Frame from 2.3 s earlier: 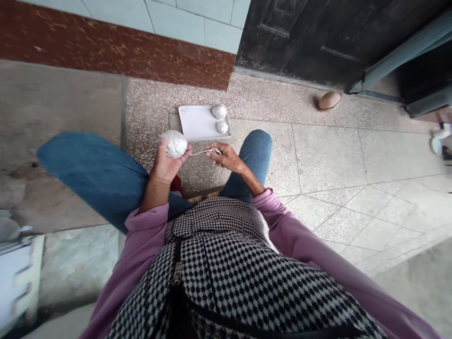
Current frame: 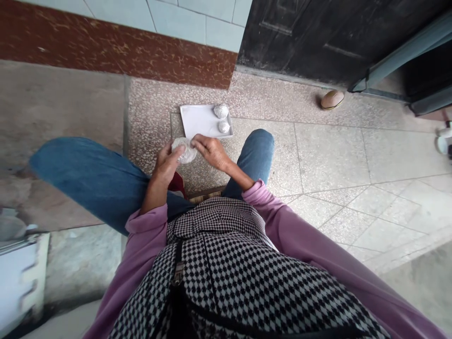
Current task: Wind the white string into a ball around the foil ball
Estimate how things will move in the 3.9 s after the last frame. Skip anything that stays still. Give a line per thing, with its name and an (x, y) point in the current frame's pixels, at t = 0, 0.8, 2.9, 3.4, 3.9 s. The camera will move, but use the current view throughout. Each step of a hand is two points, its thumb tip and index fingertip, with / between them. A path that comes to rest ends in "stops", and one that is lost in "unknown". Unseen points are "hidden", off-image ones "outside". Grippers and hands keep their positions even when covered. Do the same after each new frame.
large white string ball: (184, 150) (189, 151) (183, 149) (185, 149) (192, 142)
left hand: (186, 144)/(182, 144) (190, 151)/(183, 146) (184, 143)/(176, 144) (186, 143)/(179, 144) (192, 140)/(187, 136)
right hand: (187, 140)/(192, 151) (190, 168)/(195, 174) unknown

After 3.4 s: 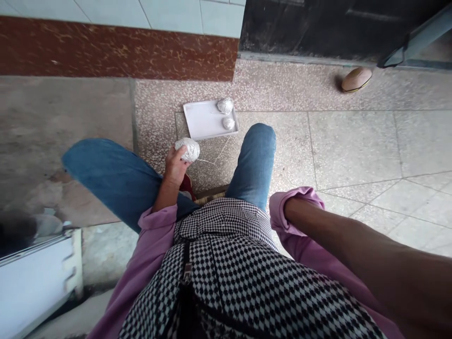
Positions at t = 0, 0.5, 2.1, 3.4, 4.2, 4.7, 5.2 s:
large white string ball: (187, 150) (193, 143) hidden (207, 157) (203, 155) (207, 164) (197, 149)
small white string ball: (228, 122) (228, 122) (228, 122) (228, 122) (211, 127) (208, 129) (212, 121)
left hand: (187, 144)/(181, 145) (192, 142)/(188, 136) unknown

